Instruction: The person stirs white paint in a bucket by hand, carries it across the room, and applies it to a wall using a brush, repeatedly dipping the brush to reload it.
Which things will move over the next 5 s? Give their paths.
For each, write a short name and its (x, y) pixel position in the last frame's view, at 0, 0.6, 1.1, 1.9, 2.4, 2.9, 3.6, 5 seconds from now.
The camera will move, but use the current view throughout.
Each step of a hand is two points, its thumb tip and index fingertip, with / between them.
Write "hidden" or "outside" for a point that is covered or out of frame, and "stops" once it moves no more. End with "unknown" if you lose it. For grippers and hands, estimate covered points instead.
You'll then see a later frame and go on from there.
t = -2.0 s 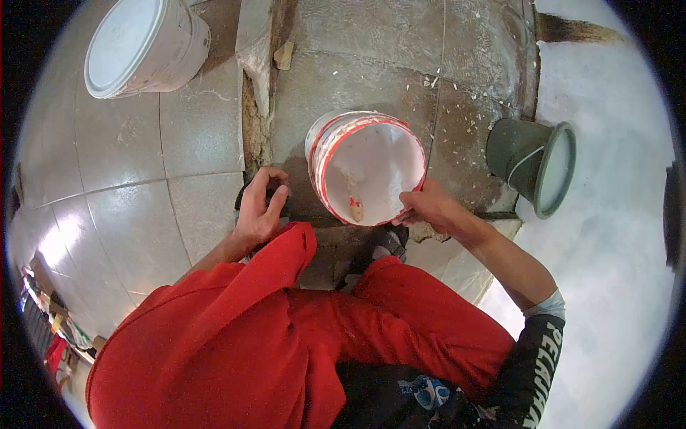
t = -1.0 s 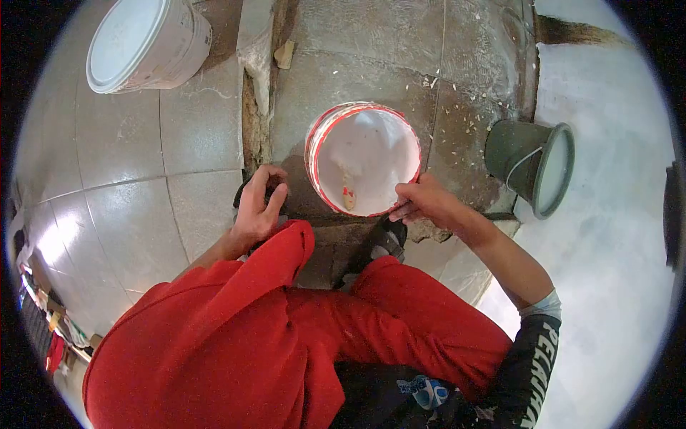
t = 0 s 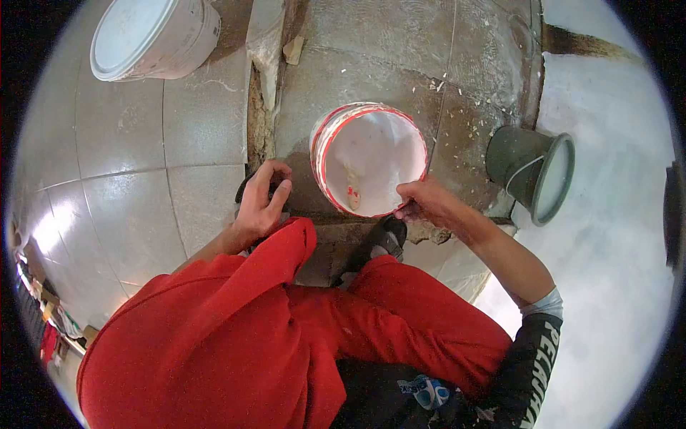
right hand: (396, 188)/(394, 191) (401, 187)/(399, 192) (394, 184)/(394, 185) (398, 182)/(393, 187) (399, 185)/(394, 191) (403, 189)/(400, 192) (401, 211)/(409, 201) (401, 209)/(401, 207)

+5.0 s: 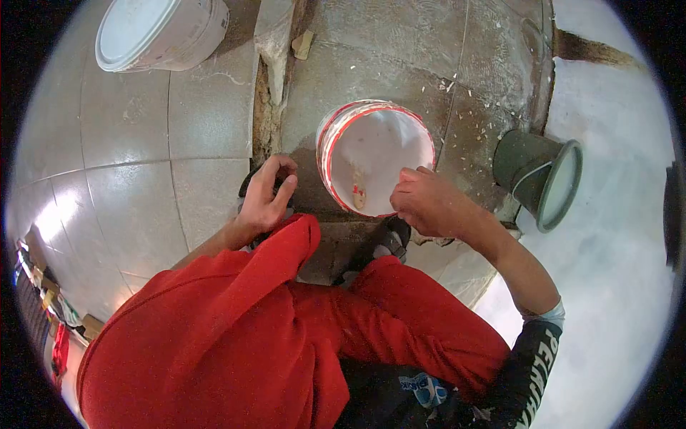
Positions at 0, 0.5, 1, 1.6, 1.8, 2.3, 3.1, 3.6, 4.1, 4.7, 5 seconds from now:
paintbrush with wooden handle: (359, 188) (359, 188) (359, 188) (369, 160) (366, 156) (361, 151) (384, 137) (389, 127) (356, 170) (370, 155) (383, 142)
left hand: (292, 175)/(291, 167) (293, 175)/(293, 168) (292, 177)/(292, 169) (292, 179)/(292, 171) (300, 191)/(301, 175) (320, 223)/(328, 177) (315, 219)/(326, 177) stops
right hand: (407, 210)/(407, 208) (471, 204)/(469, 198) (422, 195)/(434, 205) (370, 179)/(380, 178) (379, 181)/(382, 181) (367, 167)/(371, 168) (381, 165)/(381, 158) (389, 155)/(390, 157) (374, 178)/(373, 177) (375, 176)/(378, 174) (384, 175)/(383, 172)

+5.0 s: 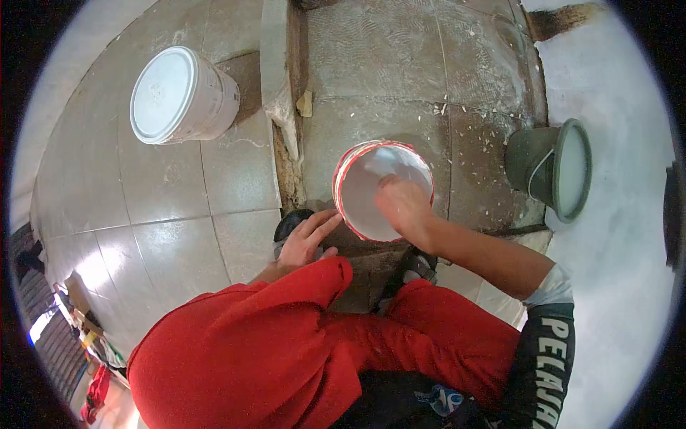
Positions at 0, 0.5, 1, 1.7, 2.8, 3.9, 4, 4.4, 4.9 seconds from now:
paintbrush with wooden handle: (385, 175) (401, 170) (376, 177) (388, 177) (385, 161) (373, 192) (377, 169) (368, 203) (391, 158)
right hand: (392, 203)/(391, 201) (413, 208)/(415, 196) (382, 191)/(382, 190) (405, 191)/(404, 179) (396, 185)/(396, 185) (395, 203)/(394, 194) (394, 183)/(395, 180) (377, 209)/(386, 206) (399, 179)/(402, 179)

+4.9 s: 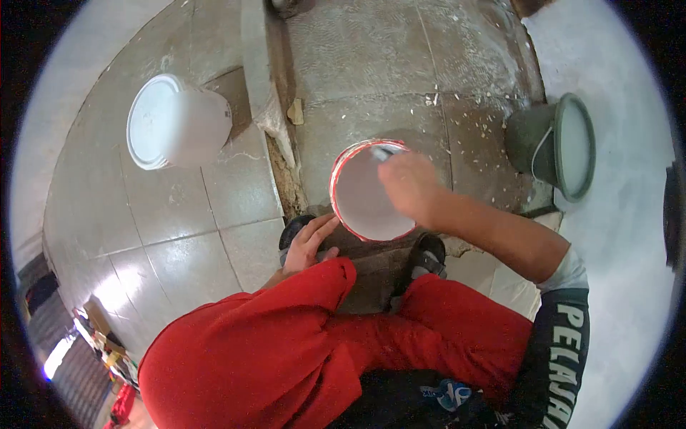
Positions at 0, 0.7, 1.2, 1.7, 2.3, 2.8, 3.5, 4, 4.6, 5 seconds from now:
white paint bucket with red rim: (378, 190) (378, 190) (378, 190) (378, 190) (378, 190) (378, 190) (378, 190) (378, 190) (384, 189) (400, 189)
paintbrush with wooden handle: (382, 157) (368, 164) (387, 168) (364, 204) (375, 175) (382, 168) (378, 160) (372, 182) (404, 165) (404, 165)
left hand: (335, 248)/(337, 216) (334, 247)/(337, 216) (332, 248)/(337, 216) (335, 249)/(337, 216) (333, 249)/(336, 215) (332, 252)/(336, 216) (334, 248)/(337, 215) (317, 224)/(321, 200) (346, 209)/(359, 186) (410, 199)/(398, 209)
right hand: (393, 176)/(397, 176) (390, 183)/(388, 170) (408, 192)/(407, 181) (382, 213)/(387, 213) (384, 187)/(386, 181) (393, 190)/(394, 188) (388, 188)/(391, 186) (388, 195)/(387, 187) (527, 301)/(523, 297) (463, 293)/(463, 272)

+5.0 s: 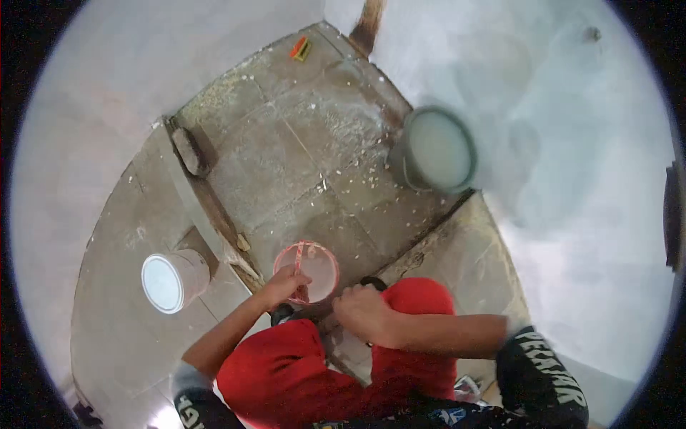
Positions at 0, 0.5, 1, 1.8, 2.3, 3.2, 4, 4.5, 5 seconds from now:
white paint bucket with red rim: (307, 272) outside outside outside outside outside outside outside outside
right hand: (349, 314)/(346, 303) outside/(444, 411) (552, 379)/(545, 337) unknown

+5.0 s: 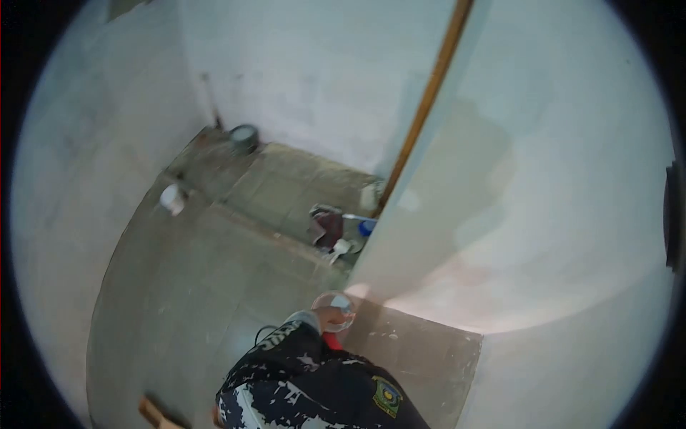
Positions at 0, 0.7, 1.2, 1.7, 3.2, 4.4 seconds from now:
white paint bucket with red rim: (334, 311) (270, 356) (231, 377) (236, 367) (427, 359) (456, 389)
left hand: (346, 324)/(345, 318) (284, 364)/(276, 358) (235, 372)/(233, 372) (242, 364)/(243, 353) (431, 358)/(425, 353) (456, 389)/(454, 388)
right hand: (393, 382)/(390, 383) (401, 398)/(400, 397) (369, 395)/(374, 390) (381, 416)/(376, 417) outside (420, 420)/outside

